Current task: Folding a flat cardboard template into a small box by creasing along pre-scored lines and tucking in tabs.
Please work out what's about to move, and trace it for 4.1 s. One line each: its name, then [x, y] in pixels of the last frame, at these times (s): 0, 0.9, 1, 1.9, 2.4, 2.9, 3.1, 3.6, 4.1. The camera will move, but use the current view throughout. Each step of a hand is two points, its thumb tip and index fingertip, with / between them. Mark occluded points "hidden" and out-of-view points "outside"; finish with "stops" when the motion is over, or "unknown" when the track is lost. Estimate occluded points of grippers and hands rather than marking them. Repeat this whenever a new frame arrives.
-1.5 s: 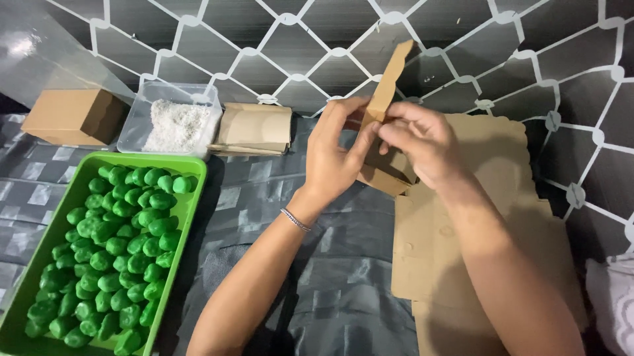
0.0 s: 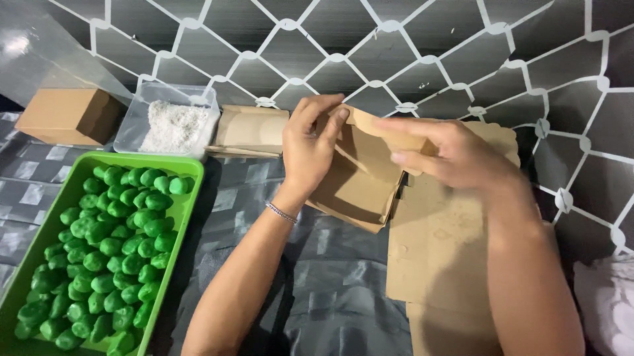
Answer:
partly folded brown cardboard box: [365, 166] [372, 127] [372, 127] [364, 119] [360, 116] stops
left hand: [342, 111]/[342, 100] [404, 154]/[400, 137] [395, 146]/[396, 145] [379, 134]/[389, 129] [367, 133]/[372, 126] [373, 133]/[375, 127] [374, 133]/[376, 127] [372, 133]/[375, 130] [381, 138]/[385, 133]
right hand: [397, 159]/[375, 121] [423, 172]/[399, 124] [417, 163]/[396, 125] [385, 142]/[401, 131] [396, 138]/[398, 131] stops

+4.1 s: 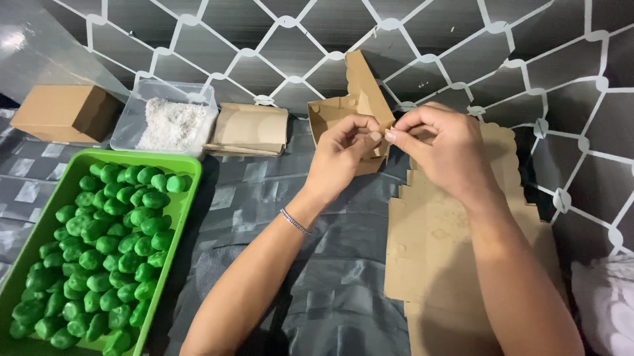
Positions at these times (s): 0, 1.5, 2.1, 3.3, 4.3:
partly folded brown cardboard box: [357, 113] [355, 113] [354, 112] [342, 124] [347, 166]
left hand: [380, 136]/[383, 131] [383, 135]/[382, 129] [365, 125]/[377, 120] [376, 135]/[377, 137] [304, 146]/[288, 85]
right hand: [395, 134]/[397, 131] [392, 136]/[399, 123] [394, 132]/[395, 121] [392, 142]/[393, 123] [400, 130]/[396, 101]

